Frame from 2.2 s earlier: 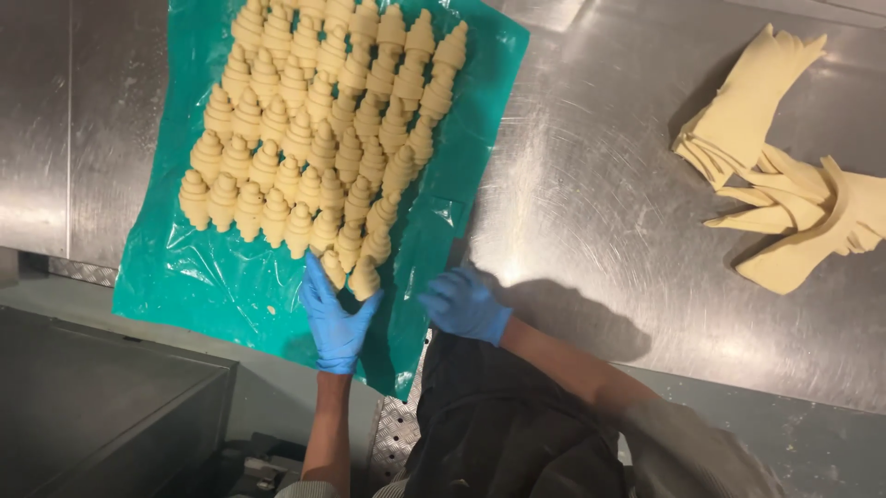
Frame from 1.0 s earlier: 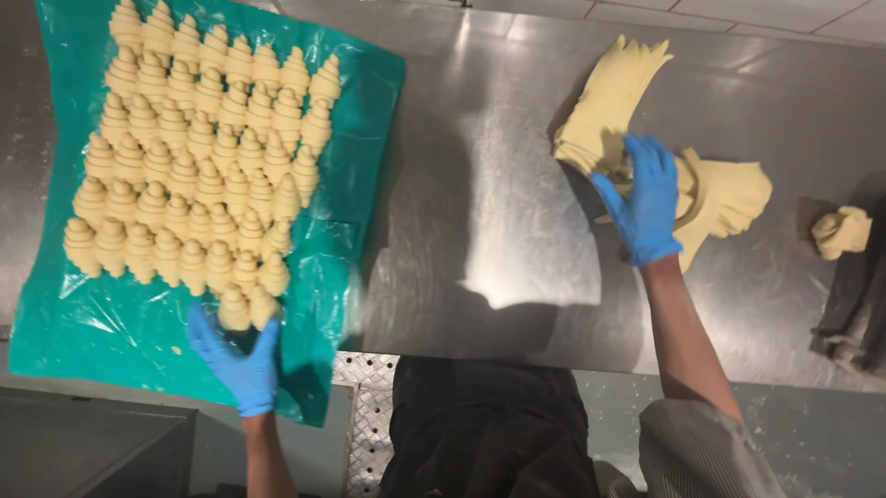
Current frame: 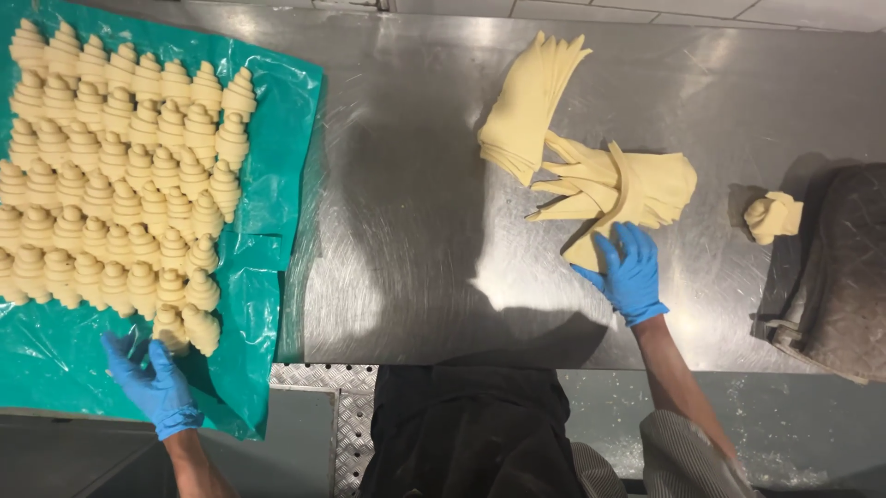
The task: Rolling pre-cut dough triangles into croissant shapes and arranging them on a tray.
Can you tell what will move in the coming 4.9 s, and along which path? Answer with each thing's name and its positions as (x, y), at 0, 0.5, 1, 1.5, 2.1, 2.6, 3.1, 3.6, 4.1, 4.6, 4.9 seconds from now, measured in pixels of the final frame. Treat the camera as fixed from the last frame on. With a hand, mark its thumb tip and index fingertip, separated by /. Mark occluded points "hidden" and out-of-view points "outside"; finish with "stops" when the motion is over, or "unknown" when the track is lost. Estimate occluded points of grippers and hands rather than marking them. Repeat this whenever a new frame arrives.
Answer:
flat dough triangle: (613, 221) (628, 218) (649, 213) (652, 205) (657, 205) (726, 189) (812, 36) (471, 267) (485, 310) (452, 287) (441, 281)
left hand: (159, 342)/(106, 337) (502, 294)/(498, 276) (596, 261)/(591, 246) (616, 248)/(602, 241) (607, 251)/(602, 238) (589, 252)/(593, 242) (573, 263)/(565, 231) (456, 273)/(468, 253) (481, 345)/(493, 318) (431, 323)/(438, 308) (419, 315)/(425, 306)
right hand: (577, 267)/(601, 233) (594, 265)/(604, 247) (624, 252)/(628, 251) (622, 252)/(624, 239) (628, 255)/(638, 232) (752, 168)/(744, 170) (834, 36)/outside (506, 267)/(501, 265) (504, 251)/(460, 272) (461, 243)/(448, 237) (445, 229)/(434, 224)

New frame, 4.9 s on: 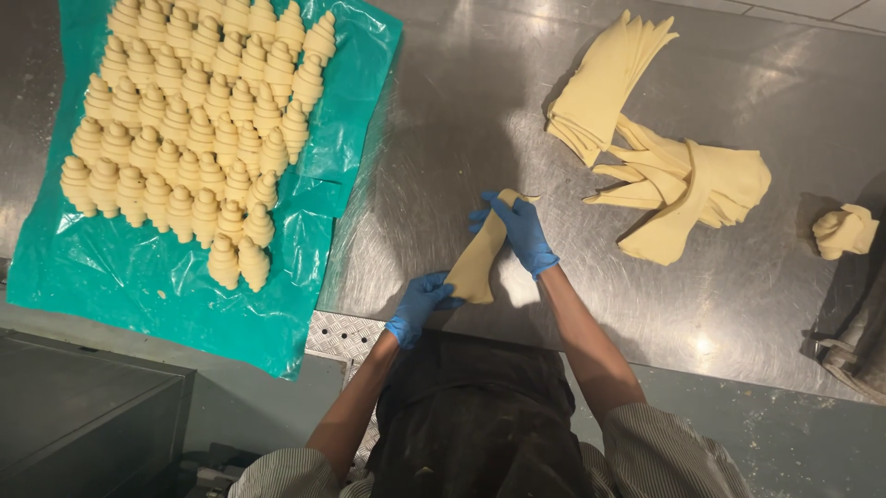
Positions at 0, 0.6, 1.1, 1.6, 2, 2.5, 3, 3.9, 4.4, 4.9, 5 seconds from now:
flat dough triangle: (482, 253) (472, 229) (476, 207) (484, 200) (492, 209) (493, 216) (496, 214) (499, 201) (499, 195) (499, 203) (498, 203)
left hand: (452, 285)/(459, 278) (476, 318)/(475, 270) (489, 321)/(482, 262) (487, 318)/(482, 257) (477, 311)/(459, 247) (459, 315)/(456, 262) (478, 341)/(473, 275) (485, 324)/(479, 264) (491, 312)/(488, 259) (487, 298)/(484, 244) (489, 293)/(485, 241)
right hand: (494, 202)/(483, 197) (480, 181)/(470, 176) (494, 118)/(478, 119) (524, 63)/(509, 64) (489, 286)/(504, 260) (489, 318)/(507, 282) (465, 317)/(484, 281) (456, 314)/(457, 287) (470, 285)/(484, 259) (480, 280)/(489, 246) (484, 277)/(493, 245)

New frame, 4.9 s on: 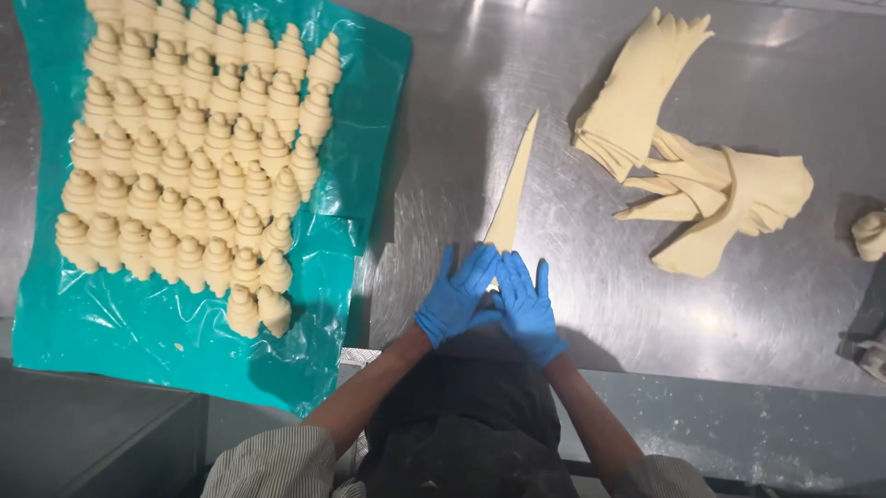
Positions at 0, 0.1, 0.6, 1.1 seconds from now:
left hand: (500, 312)/(494, 257) (501, 307)/(496, 254) (491, 277)/(499, 251) (488, 254)/(496, 229)
right hand: (492, 295)/(501, 261) (496, 293)/(506, 261) (502, 278)/(505, 256) (500, 254)/(508, 229)

